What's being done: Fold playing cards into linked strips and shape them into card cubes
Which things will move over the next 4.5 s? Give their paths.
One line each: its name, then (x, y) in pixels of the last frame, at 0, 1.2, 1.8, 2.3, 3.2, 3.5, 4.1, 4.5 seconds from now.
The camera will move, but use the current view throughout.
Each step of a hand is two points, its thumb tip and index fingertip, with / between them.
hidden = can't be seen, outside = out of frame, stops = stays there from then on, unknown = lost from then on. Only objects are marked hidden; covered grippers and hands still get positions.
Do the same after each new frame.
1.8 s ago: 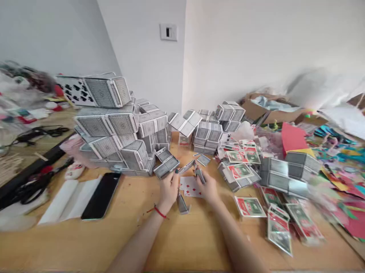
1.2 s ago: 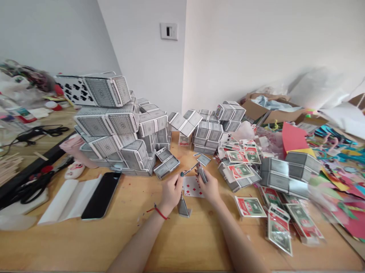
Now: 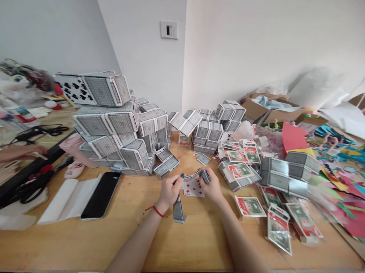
linked strip of folded grey cards: (188, 177) (182, 167) (176, 165) (175, 166) stops
folded grey card unit: (202, 159) (204, 159) (202, 171) (192, 180) (191, 180) (190, 181) (190, 184) (190, 185)
left hand: (183, 177)/(184, 186) (178, 172)/(180, 171) (171, 168)/(173, 171) (170, 167)/(173, 167) stops
right hand: (202, 179)/(199, 172) (204, 164)/(207, 157) (205, 173)/(204, 171) (197, 178)/(193, 169) (195, 183)/(191, 172) (194, 183)/(190, 173) (195, 186)/(189, 176) (195, 186)/(191, 179)

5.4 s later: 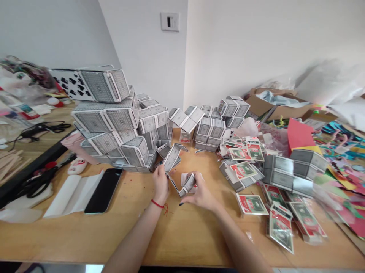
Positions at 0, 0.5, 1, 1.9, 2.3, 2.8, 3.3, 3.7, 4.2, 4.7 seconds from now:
linked strip of folded grey cards: (171, 162) (171, 162) (168, 162) (168, 162) (172, 163) (183, 168) (187, 171) (188, 174) (187, 174) (180, 165)
folded grey card unit: (189, 184) (190, 185) (192, 181) (190, 183) (193, 178) (204, 172) (200, 174) (202, 176) (201, 177) (200, 171)
left hand: (165, 166)/(169, 166) (165, 166)/(169, 167) (163, 165)/(167, 166) (162, 165)/(167, 166) (166, 164)/(169, 160) (188, 181)/(183, 165) (192, 187)/(192, 169) (193, 188)/(192, 171) (192, 187)/(192, 172) (195, 187)/(196, 173)
right hand: (181, 203)/(188, 180) (182, 198)/(191, 186) (185, 191)/(191, 171) (184, 188)/(187, 175) (188, 183)/(191, 173) (203, 174)/(207, 164) (201, 175)/(202, 166) (203, 176)/(202, 170) (198, 177)/(199, 172) (197, 178)/(201, 162)

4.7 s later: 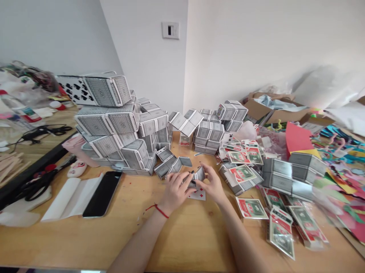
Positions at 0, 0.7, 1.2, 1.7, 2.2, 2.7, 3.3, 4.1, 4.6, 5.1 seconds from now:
linked strip of folded grey cards: (180, 168) (182, 175) (186, 176) (187, 167) stops
folded grey card unit: (200, 174) (201, 169) (200, 167) (202, 162) stops
red diamonds playing card: (198, 194) (198, 194) (198, 194) (196, 189) (193, 184) (193, 182) (195, 176) (186, 181) stops
second red diamonds playing card: hidden hidden hidden hidden (187, 190) (186, 191) (182, 184) (180, 182) stops
left hand: (195, 190)/(195, 176) (185, 187)/(188, 180) (188, 186)/(193, 181) (187, 184)/(194, 176) (184, 190)/(186, 187) (180, 185)/(184, 182) (179, 180)/(177, 181) (182, 180)/(178, 182) stops
right hand: (196, 181)/(200, 165) (201, 176)/(203, 161) (205, 173)/(207, 163) (199, 194)/(197, 179) (196, 185)/(199, 183) (197, 182)/(197, 184) (199, 177)/(199, 178) (193, 179)/(191, 182) (193, 179)/(190, 177) (193, 180)/(190, 178)

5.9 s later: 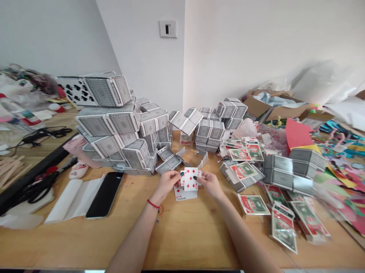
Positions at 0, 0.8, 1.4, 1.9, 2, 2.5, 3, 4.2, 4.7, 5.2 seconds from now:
second red diamonds playing card: (182, 179) (198, 180) (196, 179) (194, 179) (194, 178) (194, 179) (195, 179) hidden hidden hidden
left hand: (183, 176)/(182, 181) (188, 178)/(187, 181) (183, 175)/(183, 182) (182, 174)/(181, 185) (184, 175)/(183, 185) (192, 184)/(195, 177) (183, 175)/(182, 185) (182, 177)/(185, 169) (182, 175)/(183, 172) (179, 174)/(180, 178)
right hand: (195, 178)/(194, 177) (194, 179)/(194, 179) (193, 180)/(194, 182) (193, 179)/(189, 178) (193, 179)/(189, 180) (194, 178)/(192, 183) (196, 178)/(192, 177) (195, 176)/(193, 176) (195, 177)/(192, 169) (191, 180)/(189, 171)

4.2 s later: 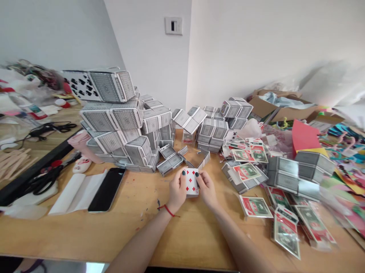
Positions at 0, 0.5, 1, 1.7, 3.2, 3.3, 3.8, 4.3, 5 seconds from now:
red diamonds playing card: (190, 182) (190, 182) (187, 182) (188, 182) (187, 193) (187, 191) (189, 185) (189, 173) (190, 182)
left hand: (183, 175)/(186, 168) (183, 174)/(184, 171) (181, 173)/(181, 177) (181, 172)/(181, 172) (186, 183)/(188, 185) (184, 179)/(188, 177) (189, 177)/(189, 184) (187, 176)/(186, 168) (188, 177)/(190, 172)
right hand: (197, 175)/(194, 175) (196, 176)/(194, 168) (192, 179)/(191, 170) (192, 178)/(190, 171) (194, 184)/(192, 188) (194, 181)/(192, 185) (191, 179)/(191, 184) (197, 175)/(195, 176) (195, 176)/(191, 175)

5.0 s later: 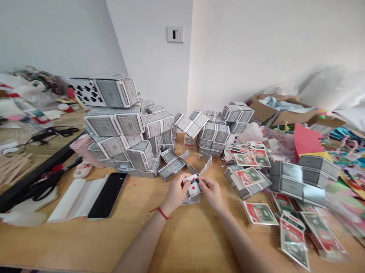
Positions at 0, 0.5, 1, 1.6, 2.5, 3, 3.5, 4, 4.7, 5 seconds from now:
red diamonds playing card: (193, 187) (193, 183) (188, 191) (188, 190) (191, 190) (192, 186) (193, 186) (193, 189) (198, 179) (195, 182)
left hand: (191, 182)/(193, 177) (188, 181)/(191, 173) (182, 183)/(187, 185) (187, 180)/(189, 179) (188, 182)/(185, 192) (189, 180)/(193, 176) (188, 184)/(194, 177) (188, 183)/(194, 178) (190, 185)/(189, 184) (192, 190)/(189, 191)
right hand: (198, 181)/(194, 180) (200, 181)/(198, 178) (197, 187)/(195, 186) (195, 185)/(194, 191) (194, 188)/(194, 191) (196, 182)/(193, 187) (197, 185)/(194, 185) (194, 188)/(190, 182) (202, 180)/(198, 173) (200, 181)/(196, 174)

